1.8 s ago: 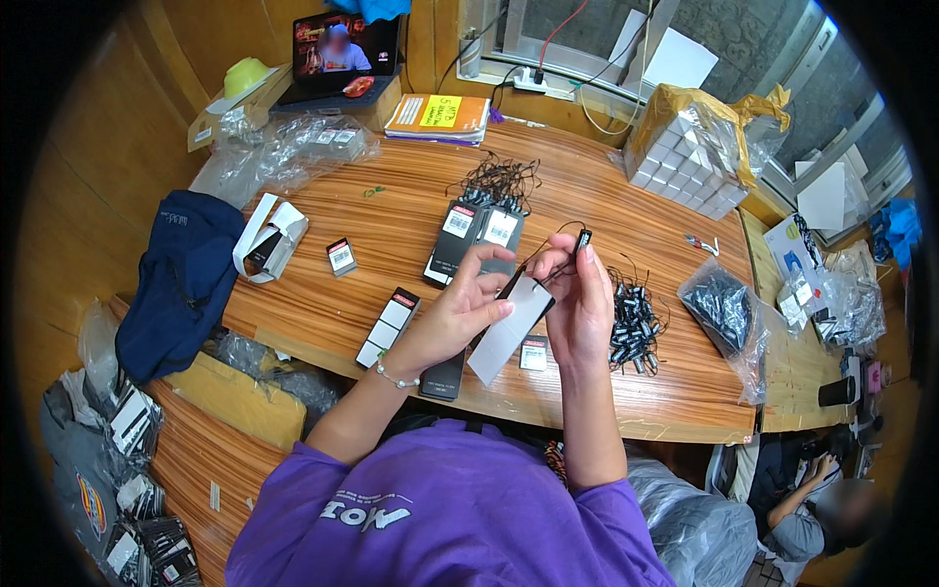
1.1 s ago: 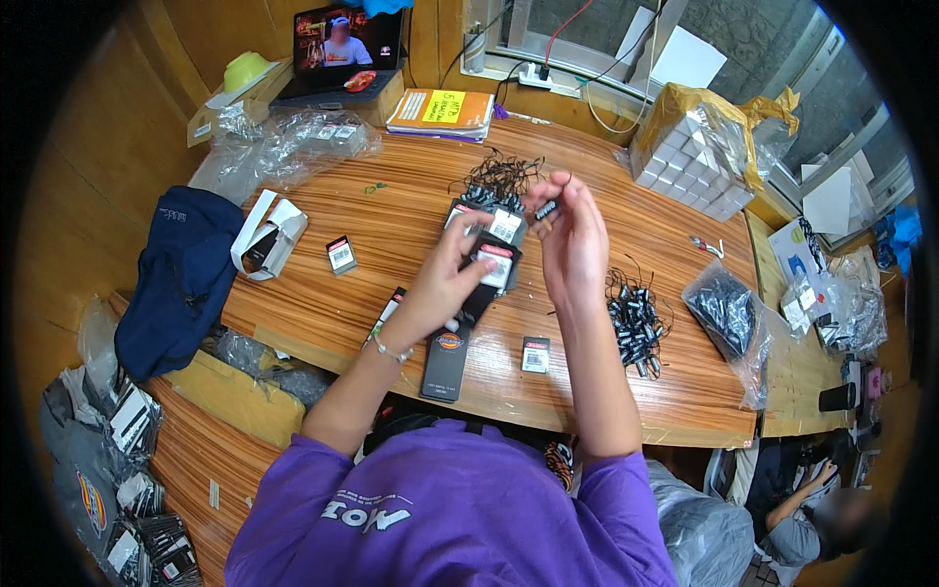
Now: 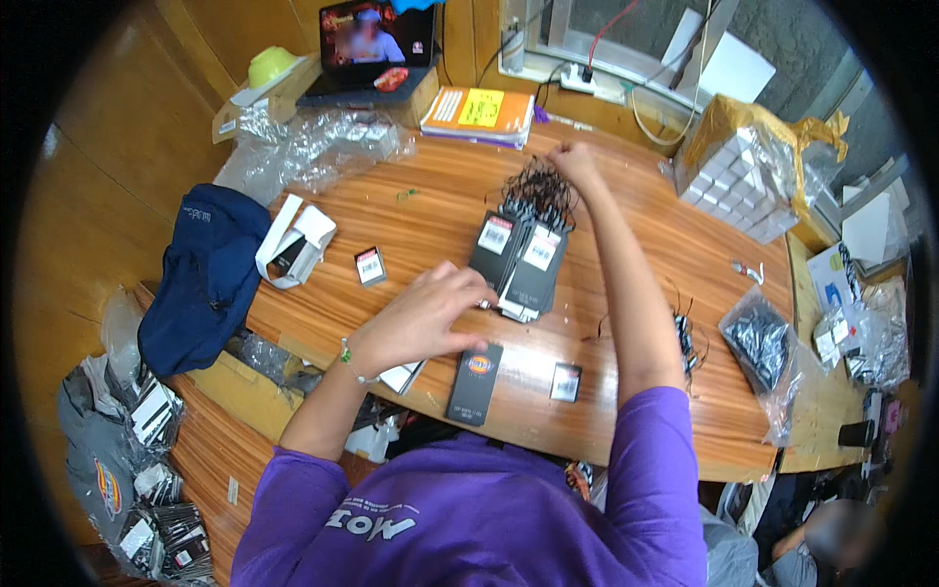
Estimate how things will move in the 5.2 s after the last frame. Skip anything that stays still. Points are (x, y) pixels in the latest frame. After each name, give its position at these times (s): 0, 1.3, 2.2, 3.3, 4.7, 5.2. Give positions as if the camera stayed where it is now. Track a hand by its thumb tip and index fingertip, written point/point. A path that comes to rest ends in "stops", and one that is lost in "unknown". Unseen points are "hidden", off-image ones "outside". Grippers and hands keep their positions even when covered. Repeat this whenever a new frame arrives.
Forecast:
black hang tag with barcode card: (474, 383) (502, 389) (532, 394) (557, 398) (620, 383) (601, 392)
black cord with plastic seal: hidden hidden (653, 340) (668, 334) (684, 334) (661, 350)
left hand: (482, 340)/(490, 294) (506, 378)/(508, 360) (531, 378)/(533, 363) (559, 383)/(564, 368) (641, 371)/(646, 365) (622, 387)/(626, 379)
right hand: (548, 154)/(554, 158) (547, 382)/(558, 370) (643, 345)/(648, 342) (676, 336)/(683, 324) (695, 332)/(697, 326) (691, 333)/(681, 331)

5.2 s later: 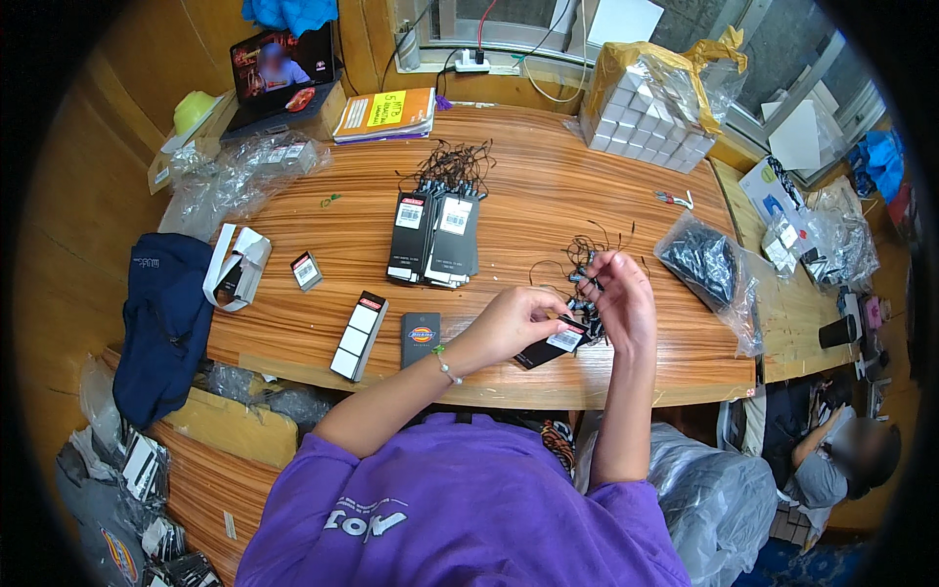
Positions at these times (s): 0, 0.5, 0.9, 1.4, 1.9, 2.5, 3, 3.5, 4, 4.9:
black hang tag with barcode card: (550, 342) (517, 273) (512, 272) (516, 264) (523, 268) (528, 263) (523, 274) (558, 304) (593, 336) hidden
black cord with plastic seal: (591, 282) (564, 273) (535, 274) (526, 295) (531, 309) (534, 302) (520, 308) (528, 304) (602, 301) (505, 289)
long tag with three white panels: (358, 336) (358, 336) (358, 336) (358, 336) (358, 336) (358, 336) (358, 336) (358, 336) (358, 336) (459, 305)
left hand: (564, 327)/(567, 319) (514, 269)/(515, 252) (511, 267)/(510, 254) (511, 273)/(512, 265) (512, 281)/(513, 268) (517, 275)/(518, 263) (515, 284)/(526, 274) (505, 303)/(513, 279) (368, 320)/(373, 287) (473, 301)/(477, 277)
right hand: (617, 258)/(607, 259) (563, 274)/(562, 280) (532, 277)/(535, 277) (528, 274)/(528, 277) (527, 274)/(520, 281) (535, 268)/(539, 269) (545, 268)/(542, 275) (632, 223)/(623, 216) (663, 284)/(675, 251) (506, 299)/(524, 271)

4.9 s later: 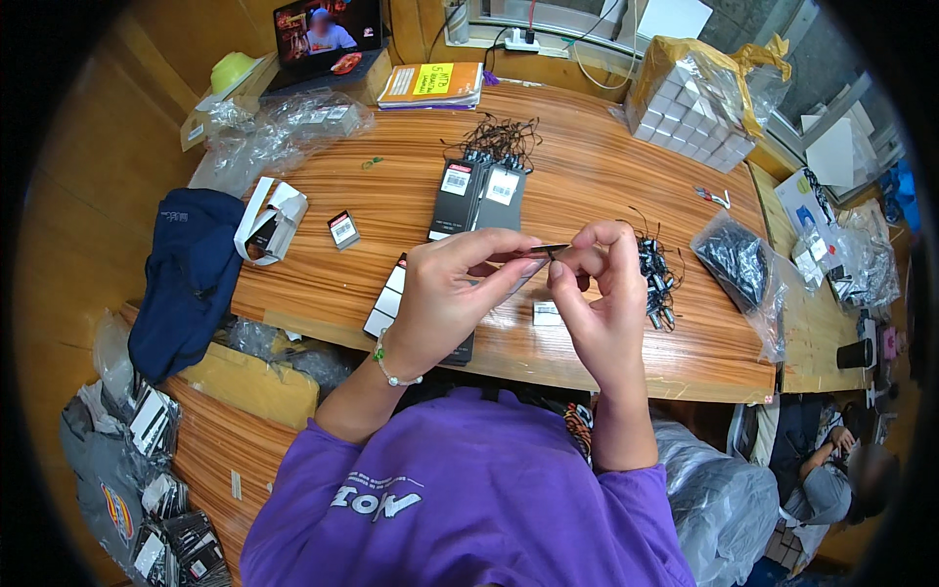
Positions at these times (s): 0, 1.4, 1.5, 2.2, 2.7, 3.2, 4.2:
black hang tag with barcode card: hidden (554, 298) (558, 294) (547, 288) (513, 261) (519, 236) (531, 278)
black cord with plastic seal: (558, 257) (576, 247) (577, 247) (563, 218) (593, 214) (577, 219) (541, 243)
long tag with three white panels: (516, 264) (526, 282) (523, 282) (548, 275) (567, 270) (547, 230) hidden
left hand: (524, 265)/(532, 241) (526, 274)/(542, 268) (524, 275)/(538, 271) (565, 292)/(551, 225) (519, 241)/(525, 230) (534, 244)/(518, 226) (529, 238)/(533, 233)
right hand: (557, 267)/(578, 241) (634, 210)/(625, 210) (650, 207)/(641, 208) (602, 209)/(597, 205) (652, 196)/(645, 192) (652, 191)/(646, 189) (556, 253)/(561, 246)

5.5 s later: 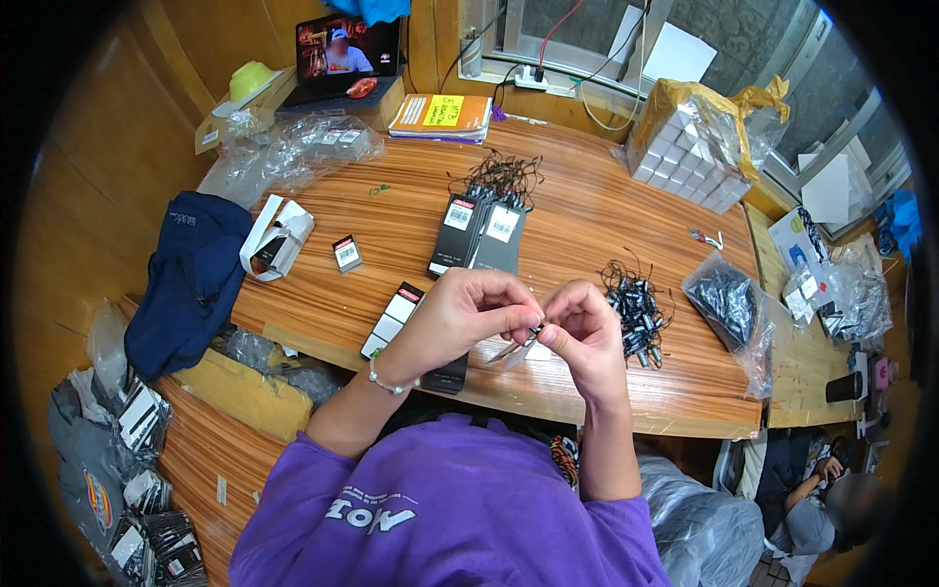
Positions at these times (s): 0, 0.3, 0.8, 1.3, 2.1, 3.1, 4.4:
black hang tag with barcode card: (511, 349) (519, 334) (528, 330) (499, 258) (454, 233) stops
black cord with plastic seal: (537, 327) (572, 264) (567, 263) (536, 184) (490, 176) hidden hidden
black hang tag with barcode card: (446, 374) (446, 374) (446, 374) (446, 374) (446, 374) (512, 378) (553, 413)
left hand: (534, 315)/(537, 315) (534, 290)/(520, 234) (537, 319)/(539, 259) (505, 242)/(508, 216) (471, 260)/(459, 212) (432, 341)/(440, 300) (488, 354)/(489, 340)
right hand: (541, 324)/(545, 311) (580, 278)/(560, 305) (603, 226)/(580, 229) (577, 99)/(564, 110) (501, 126)/(494, 132) (524, 344)/(536, 320) (657, 354)/(663, 354)

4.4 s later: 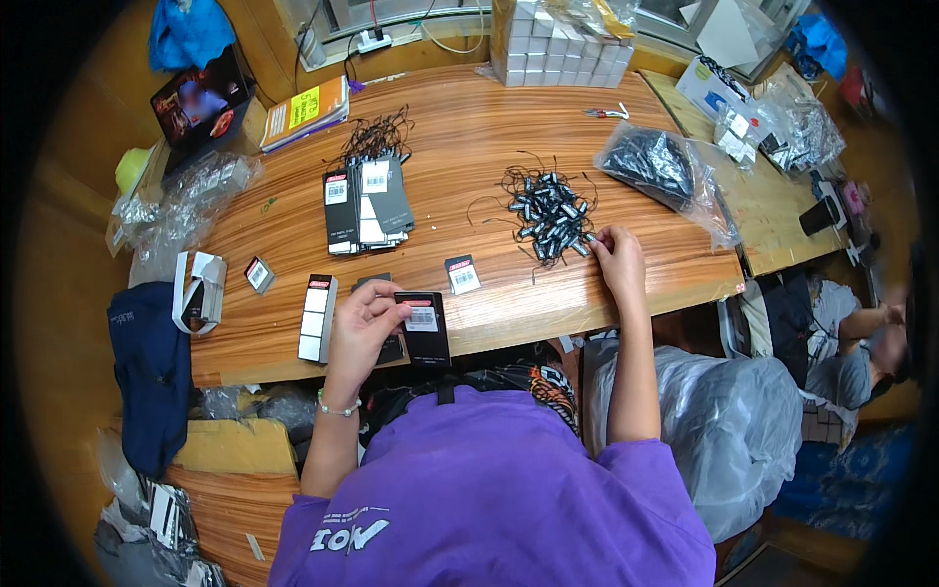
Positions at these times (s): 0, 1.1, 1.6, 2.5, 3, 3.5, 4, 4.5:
black hang tag with barcode card: (424, 329) (493, 298) (466, 290) (429, 240) (437, 226) (437, 237) (440, 248) hidden
black cord with plastic seal: (590, 239) (501, 239) (488, 232) (447, 233) (457, 253) (464, 244) (455, 270) (451, 269)
left hand: (406, 307)/(402, 293) (495, 279)/(497, 279) (459, 268)/(463, 264) (424, 235)/(423, 222) (428, 243)/(423, 234) (431, 244)/(428, 235) (433, 253)/(432, 244) (448, 287)/(445, 265)
right hand: (598, 242)/(604, 239) (507, 217)/(518, 208) (581, 159)/(576, 148) (446, 233)/(450, 234) (446, 233)/(452, 245) (453, 218)/(469, 215) (456, 231)/(457, 236) (521, 158)/(512, 161)

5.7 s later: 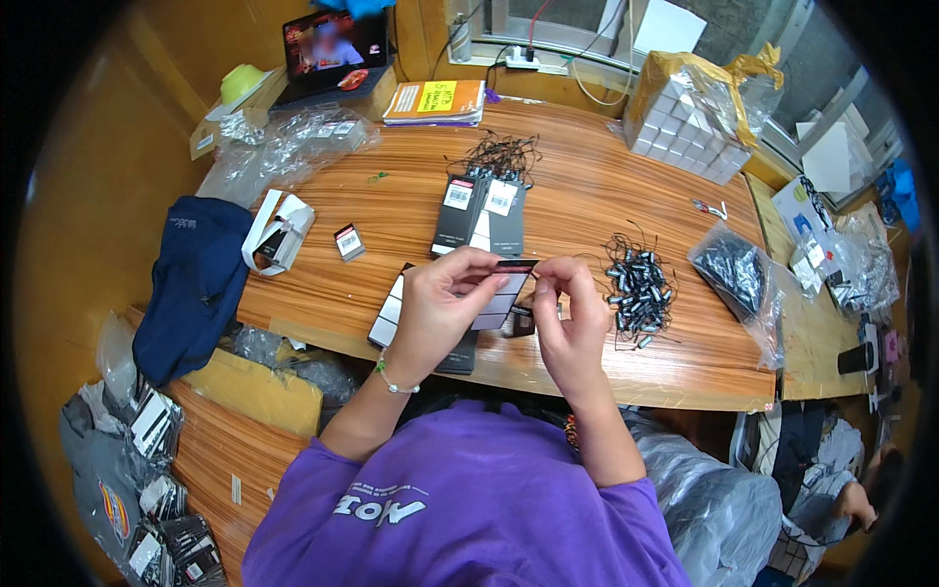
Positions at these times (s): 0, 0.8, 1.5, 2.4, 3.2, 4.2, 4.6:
black hang tag with barcode card: (518, 321) (540, 316) (556, 322) (557, 330) (528, 285) (531, 302) (542, 325)
black cord with plastic seal: (540, 286) (568, 273) (580, 295) (574, 273) (585, 270) (548, 289) (549, 287)
long tag with three white panels: (500, 293) (535, 289) (526, 244) hidden (545, 307) (534, 310) (541, 331)
left hand: (502, 283)/(498, 262) (540, 294)/(548, 278) (558, 294)/(573, 284) (578, 334)/(565, 275) (526, 272)/(521, 267) (542, 275)/(531, 289) (546, 281)/(541, 294)
right hand: (542, 283)/(542, 269) (569, 278)/(587, 273) (601, 267)/(590, 264) (634, 267)/(625, 258) (647, 247)/(643, 247) (559, 290)/(570, 269) (558, 293)/(569, 272)

